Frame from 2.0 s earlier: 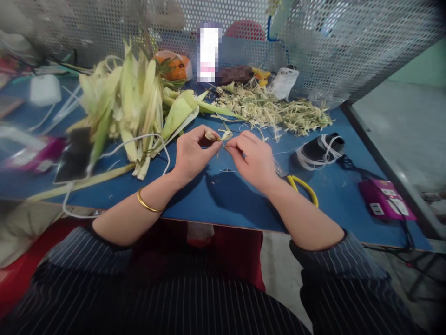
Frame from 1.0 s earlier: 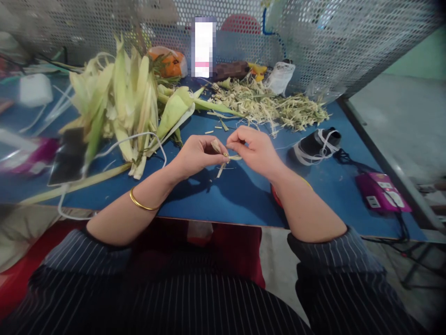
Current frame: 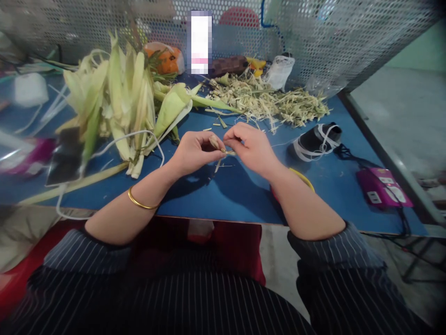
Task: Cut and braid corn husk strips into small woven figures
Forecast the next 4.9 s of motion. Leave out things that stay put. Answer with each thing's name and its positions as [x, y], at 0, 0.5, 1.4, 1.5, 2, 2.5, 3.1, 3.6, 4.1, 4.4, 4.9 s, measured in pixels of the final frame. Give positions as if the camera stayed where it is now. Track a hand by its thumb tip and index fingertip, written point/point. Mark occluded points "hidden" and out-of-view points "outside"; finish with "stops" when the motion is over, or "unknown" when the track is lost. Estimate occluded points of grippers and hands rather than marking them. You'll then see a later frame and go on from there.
small corn husk figure: [223, 153] [216, 133] [219, 157] [220, 158] [214, 165] [214, 164] [215, 165] [215, 167] [215, 167] [216, 167] [215, 163]
left hand: [227, 156]/[222, 154] [214, 138]/[211, 137] [212, 158]/[214, 161] [214, 163]/[212, 165] [208, 157]/[214, 155] [215, 154]/[208, 158] [223, 154]/[217, 158] [218, 161]/[222, 161] [221, 157]/[218, 156] [221, 158]/[218, 155] [221, 155]/[216, 151]
right hand: [227, 141]/[228, 146] [221, 144]/[224, 147] [226, 155]/[226, 159] [227, 155]/[225, 160] [225, 155]/[216, 154] [226, 156]/[216, 156] [225, 154]/[219, 155] [223, 152]/[216, 147] [226, 156]/[218, 153] [223, 154]/[221, 156] [222, 157]/[224, 160]

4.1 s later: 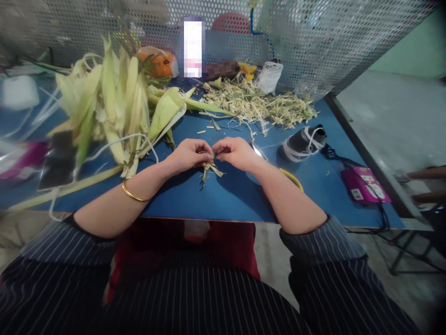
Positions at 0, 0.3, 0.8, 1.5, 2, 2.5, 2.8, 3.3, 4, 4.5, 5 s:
small corn husk figure: [209, 168] [209, 168] [209, 165] [210, 163] [207, 161] [209, 160] [211, 157] [212, 157] [209, 153] [207, 154] [212, 159]
left hand: [214, 159]/[211, 158] [214, 160]/[211, 157] [214, 156]/[209, 153] [207, 155]/[208, 153] [205, 149]/[204, 151] [211, 151]/[208, 151] [211, 150]/[208, 150] [213, 149]/[210, 150] [206, 147]/[204, 148] [202, 146]/[202, 149] [212, 145]/[202, 151]
right hand: [219, 158]/[212, 155] [216, 156]/[214, 158] [216, 159]/[217, 162] [223, 157]/[211, 152] [220, 157]/[210, 152] [216, 153]/[212, 152] [221, 147]/[218, 148] [216, 151]/[215, 152] [225, 153]/[224, 156] [214, 147]/[217, 150] [216, 144]/[219, 146]

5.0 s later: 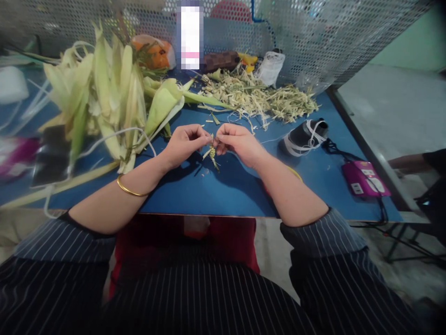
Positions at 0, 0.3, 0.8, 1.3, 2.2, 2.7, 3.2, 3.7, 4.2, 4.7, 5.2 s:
left hand: [211, 139]/[202, 146] [212, 130]/[200, 139] [212, 140]/[205, 146] [215, 141]/[206, 148] [212, 150]/[210, 149] [212, 146]/[208, 145] [213, 147]/[209, 145] [213, 149]/[208, 145] [209, 150]/[208, 148] [207, 145]/[209, 146] [213, 144]/[208, 146]
right hand: [216, 138]/[219, 140] [216, 138]/[220, 140] [216, 145]/[218, 146] [215, 144]/[217, 146] [215, 150]/[213, 149] [215, 144]/[217, 146] [218, 147]/[219, 150] [215, 150]/[217, 153] [219, 149]/[210, 142] [220, 150]/[208, 144] [216, 147]/[218, 149]

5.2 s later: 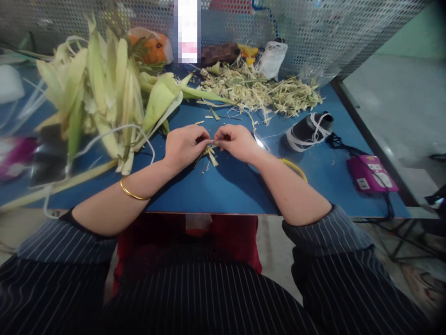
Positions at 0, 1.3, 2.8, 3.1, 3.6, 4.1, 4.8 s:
small corn husk figure: [210, 152] [212, 151] [213, 132] [218, 134] [214, 132] [216, 125] [212, 109]
red and yellow scissors: [275, 157] [275, 157] [275, 157] [275, 157] [275, 157] [270, 159] [259, 112]
left hand: [212, 140]/[208, 143] [209, 128]/[200, 136] [225, 144]/[222, 128] [220, 136]/[215, 134] [217, 129]/[211, 133] [220, 122]/[216, 128] [213, 104]/[208, 107]
right hand: [215, 144]/[218, 145] [213, 135]/[220, 136] [222, 119]/[225, 124] [223, 117]/[230, 121] [244, 109]/[248, 100] [289, 183]/[280, 162] [250, 118]/[252, 112]

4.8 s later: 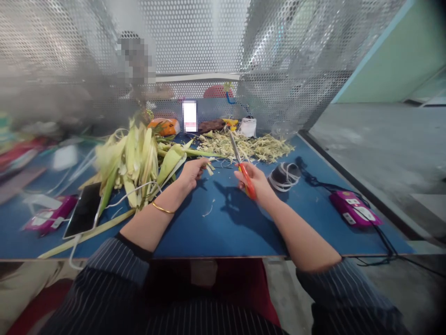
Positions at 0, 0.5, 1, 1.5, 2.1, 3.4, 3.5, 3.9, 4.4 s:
small corn husk figure: [208, 166] [210, 164] [216, 167] [218, 167] [211, 163] stops
red and yellow scissors: [241, 167] [237, 180] [237, 183] [237, 183] [241, 173] [235, 183] [235, 182] [234, 183] [252, 169]
left hand: [209, 162]/[205, 165] [211, 160]/[207, 164] [218, 163]/[214, 168] [222, 163]/[215, 167] [212, 158]/[210, 158] [217, 159]/[215, 157] [218, 159]/[216, 158] [219, 158]/[216, 158] [216, 158]/[213, 156]
right hand: [234, 174]/[237, 167] [230, 188]/[233, 184] [229, 189]/[233, 186] [228, 187]/[231, 188] [241, 178]/[234, 174] [229, 186]/[230, 185] [229, 186]/[230, 186] [226, 186]/[228, 187] [241, 178]/[245, 168]

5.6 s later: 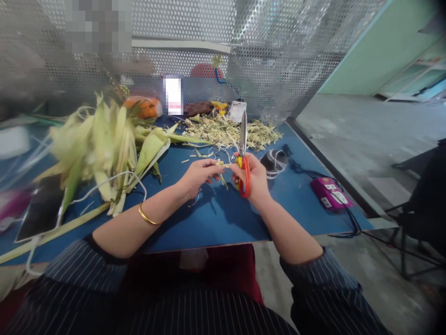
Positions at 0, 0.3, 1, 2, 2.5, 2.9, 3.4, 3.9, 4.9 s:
small corn husk figure: [221, 167] [199, 154] [193, 148] [194, 146] [196, 141] [224, 168] [224, 166] [203, 146] [205, 148]
red and yellow scissors: [243, 157] [235, 163] [230, 170] [230, 171] [240, 159] [240, 159] [243, 157] [232, 167] [226, 174]
left hand: [226, 168]/[222, 169] [203, 146]/[201, 151] [199, 142]/[196, 148] [193, 137]/[194, 144] [203, 144]/[199, 139] [222, 175]/[226, 175] [224, 161]/[221, 166] [204, 146]/[201, 149] [206, 149]/[204, 152]
right hand: [231, 162]/[236, 156] [225, 173]/[230, 162] [221, 179]/[226, 166] [220, 177]/[226, 167] [230, 164]/[231, 159] [225, 169]/[233, 166] [228, 168]/[235, 163] [222, 177]/[227, 166] [216, 179]/[222, 176]

